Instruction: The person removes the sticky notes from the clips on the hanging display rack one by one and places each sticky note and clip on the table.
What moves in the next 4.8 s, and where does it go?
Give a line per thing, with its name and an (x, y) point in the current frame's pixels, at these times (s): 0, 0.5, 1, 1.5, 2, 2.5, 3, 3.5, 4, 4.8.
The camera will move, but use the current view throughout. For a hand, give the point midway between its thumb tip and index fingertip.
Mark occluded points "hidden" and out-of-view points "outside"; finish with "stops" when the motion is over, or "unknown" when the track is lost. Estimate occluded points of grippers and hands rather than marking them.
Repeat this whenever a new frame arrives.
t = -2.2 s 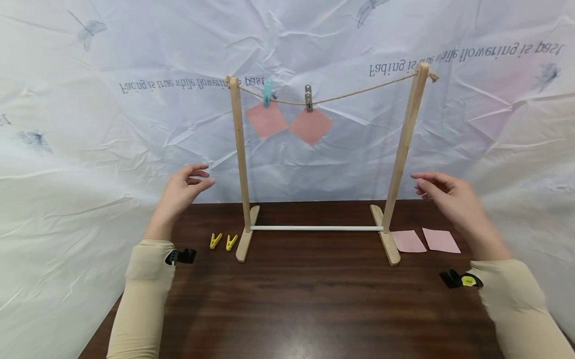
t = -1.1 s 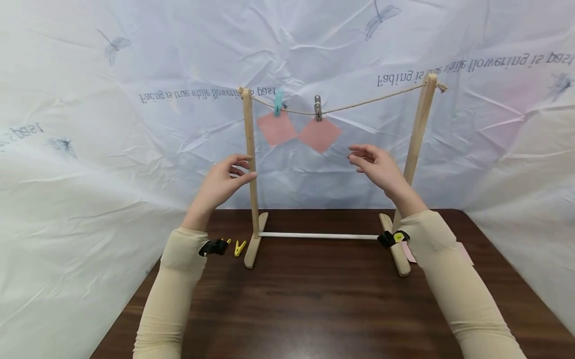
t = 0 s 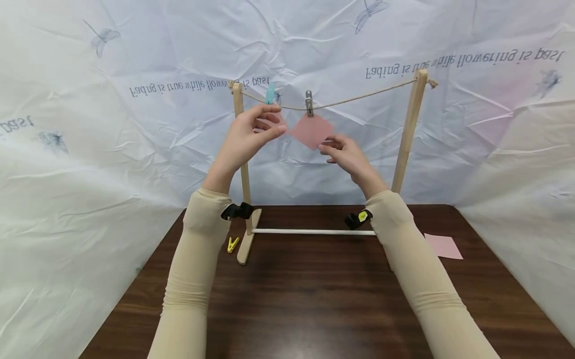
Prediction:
pink sticky note: (313, 131) (313, 130) (313, 128) (315, 130) (310, 130) (311, 131) (311, 133) (313, 132) (313, 132) (337, 135)
gray clothespin: (309, 104) (309, 104) (309, 104) (309, 101) (305, 102) (306, 102) (304, 93) (301, 79) (302, 72) (244, 76)
left hand: (284, 116) (286, 88) (296, 79) (306, 84) (306, 88) (306, 88) (304, 78) (298, 62) (295, 52) (235, 57)
right hand: (323, 141) (317, 147) (315, 144) (315, 144) (312, 146) (313, 146) (314, 148) (316, 149) (316, 148) (340, 149)

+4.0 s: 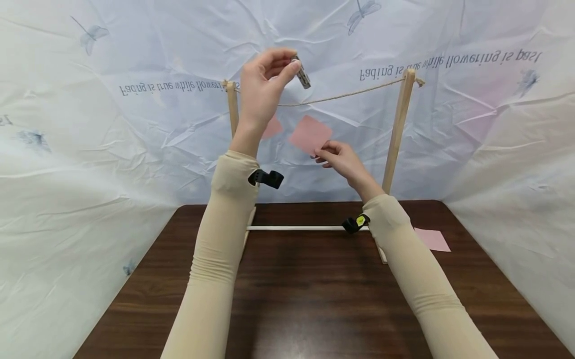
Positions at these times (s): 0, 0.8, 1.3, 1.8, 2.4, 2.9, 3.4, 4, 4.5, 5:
pink sticky note: (310, 135) (333, 137) (363, 141) (393, 151) (420, 172) (429, 185) (437, 195) (444, 209) (443, 223) (436, 243)
gray clothespin: (302, 75) (242, 80) (198, 106) (183, 142) (181, 179) (185, 199) (188, 218) (194, 233) (198, 239) (198, 239)
left hand: (299, 55) (236, 61) (196, 89) (181, 128) (181, 168) (184, 188) (187, 210) (194, 225) (198, 232) (199, 233)
right hand: (316, 150) (340, 151) (370, 156) (404, 166) (432, 187) (444, 199) (450, 210) (458, 223) (457, 238) (460, 251)

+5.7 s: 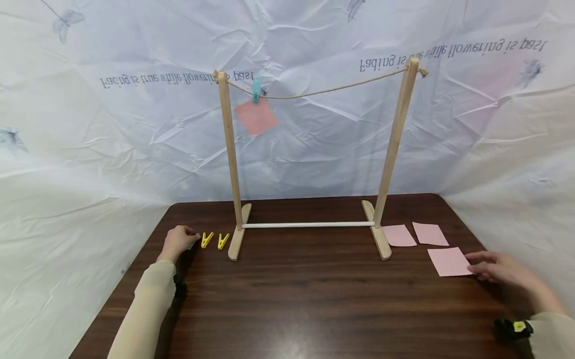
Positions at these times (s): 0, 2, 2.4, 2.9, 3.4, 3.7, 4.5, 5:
left hand: (193, 237) (196, 235) (196, 234) (196, 234) (187, 235) (186, 237) (195, 221) (197, 207)

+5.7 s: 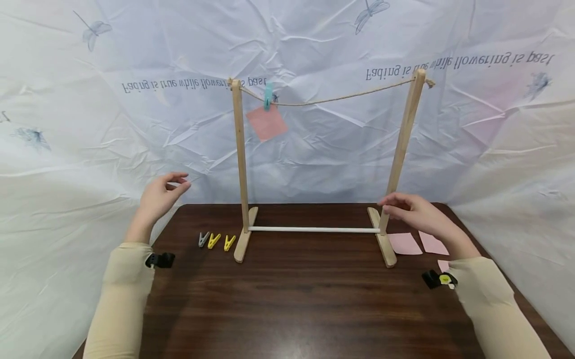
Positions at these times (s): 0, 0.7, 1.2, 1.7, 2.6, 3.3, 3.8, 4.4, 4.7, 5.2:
left hand: (187, 178) (172, 148) (181, 121) (195, 93) (225, 61) (258, 73) (265, 75) (272, 83) (270, 87) (269, 90)
right hand: (385, 209) (360, 183) (344, 155) (320, 134) (282, 124) (285, 122) stops

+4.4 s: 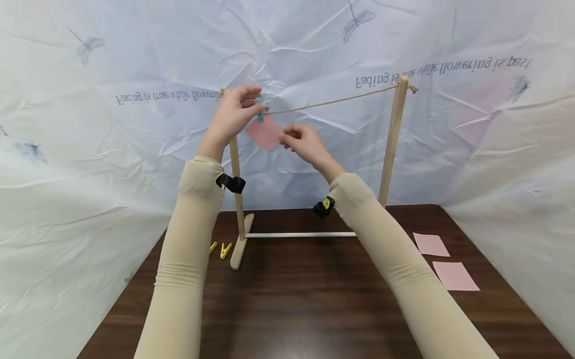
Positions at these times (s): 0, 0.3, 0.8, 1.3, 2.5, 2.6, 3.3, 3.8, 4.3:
pink sticky note: (265, 132) (265, 133) (265, 134) (264, 134) (293, 142) (299, 142) (351, 147) (405, 168) (419, 208)
teal clothespin: (261, 109) (260, 110) (260, 110) (260, 108) (247, 97) (243, 98) (195, 128) (170, 164) (171, 204)
left hand: (263, 93) (262, 98) (260, 101) (261, 98) (244, 82) (242, 84) (195, 114) (169, 153) (171, 193)
right hand: (280, 134) (280, 134) (280, 133) (281, 134) (312, 139) (318, 139) (372, 146) (426, 172) (439, 219)

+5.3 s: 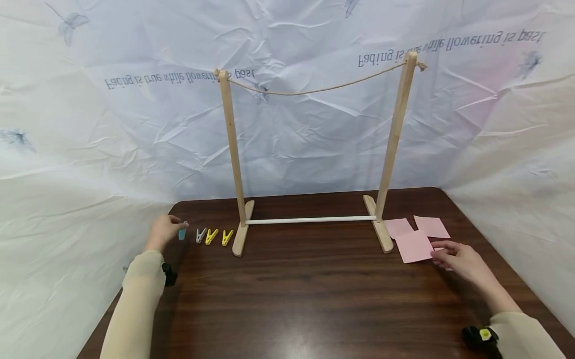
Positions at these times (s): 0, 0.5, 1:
right hand: (438, 250) (438, 259) (438, 262)

